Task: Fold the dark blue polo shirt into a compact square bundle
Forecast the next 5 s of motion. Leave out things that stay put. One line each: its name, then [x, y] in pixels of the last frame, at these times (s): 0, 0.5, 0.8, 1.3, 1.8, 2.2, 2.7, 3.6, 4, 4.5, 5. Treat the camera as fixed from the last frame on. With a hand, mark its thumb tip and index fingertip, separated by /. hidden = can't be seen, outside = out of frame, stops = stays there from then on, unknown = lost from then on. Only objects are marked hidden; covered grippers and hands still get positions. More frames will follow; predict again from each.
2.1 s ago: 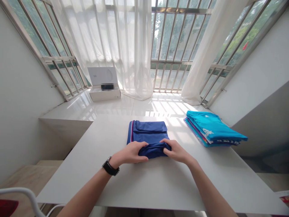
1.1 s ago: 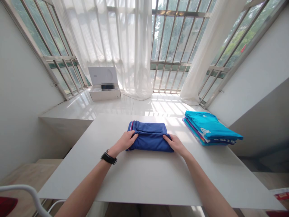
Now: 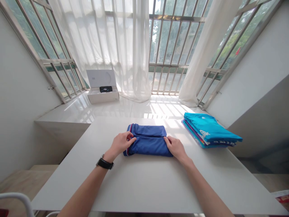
dark blue polo shirt: [148, 140] [148, 140] [147, 140] [148, 140] [148, 140] [148, 140] [148, 140] [146, 140] [149, 144] [150, 149] [149, 149]
left hand: [136, 138]/[133, 139] [134, 136]/[132, 136] [133, 136]/[129, 137] [132, 146]/[131, 142] [130, 143]/[131, 140] [136, 136]/[134, 141] [133, 136]/[131, 140] [148, 155]/[148, 141] [151, 163]/[151, 146] [143, 144]/[144, 145] [134, 141]/[141, 138]
right hand: [165, 137]/[168, 145] [165, 137]/[168, 144] [165, 137]/[168, 144] [165, 137]/[168, 144] [165, 137]/[167, 143] [165, 137]/[165, 140] [164, 136]/[165, 140] [154, 147]/[156, 136] [155, 146]/[154, 136] [152, 150]/[153, 138] [154, 149]/[153, 139]

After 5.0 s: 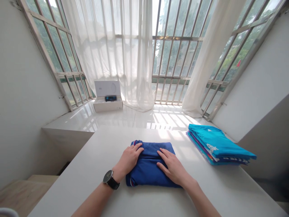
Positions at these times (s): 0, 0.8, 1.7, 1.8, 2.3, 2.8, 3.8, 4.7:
left hand: [137, 153]/[144, 150] [141, 152]/[146, 150] [139, 157]/[142, 159] [139, 157]/[142, 159] [144, 161]/[142, 159] stops
right hand: [158, 163]/[157, 151] [158, 163]/[157, 152] [158, 162]/[159, 151] [159, 160]/[161, 150] [171, 150]/[172, 150] [170, 154]/[172, 155] [167, 148]/[165, 143] [167, 149]/[169, 151]

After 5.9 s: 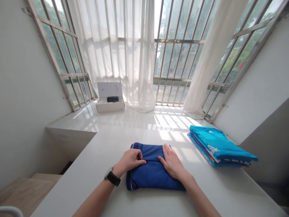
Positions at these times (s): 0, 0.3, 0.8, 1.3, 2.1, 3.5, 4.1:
left hand: [146, 163]/[141, 161] [144, 152]/[144, 152] [143, 152]/[140, 153] [151, 144]/[146, 145] [163, 164]/[156, 152] [162, 166]/[153, 145] [161, 162]/[153, 146]

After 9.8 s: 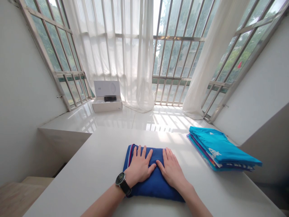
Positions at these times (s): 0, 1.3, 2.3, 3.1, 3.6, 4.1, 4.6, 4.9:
dark blue polo shirt: [152, 171] [150, 171] [148, 160] [145, 170] [146, 171] [147, 172] stops
left hand: [156, 165]/[153, 150] [168, 183]/[164, 163] [155, 169]/[156, 161] [139, 173]/[144, 174] [153, 166]/[152, 158] [155, 168]/[154, 160] [156, 170]/[155, 161] [156, 170]/[155, 161]

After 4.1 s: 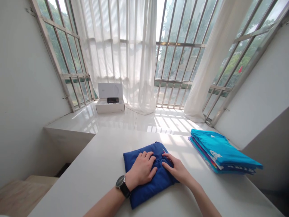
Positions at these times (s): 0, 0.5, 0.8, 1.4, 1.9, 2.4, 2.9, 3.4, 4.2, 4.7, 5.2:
right hand: [163, 161]/[162, 157] [167, 159]/[167, 162] [167, 162]/[165, 164] [166, 162]/[167, 165] [165, 163]/[166, 167] [165, 162]/[167, 167] [166, 161]/[168, 166] [166, 161]/[167, 166] [162, 162]/[166, 162] stops

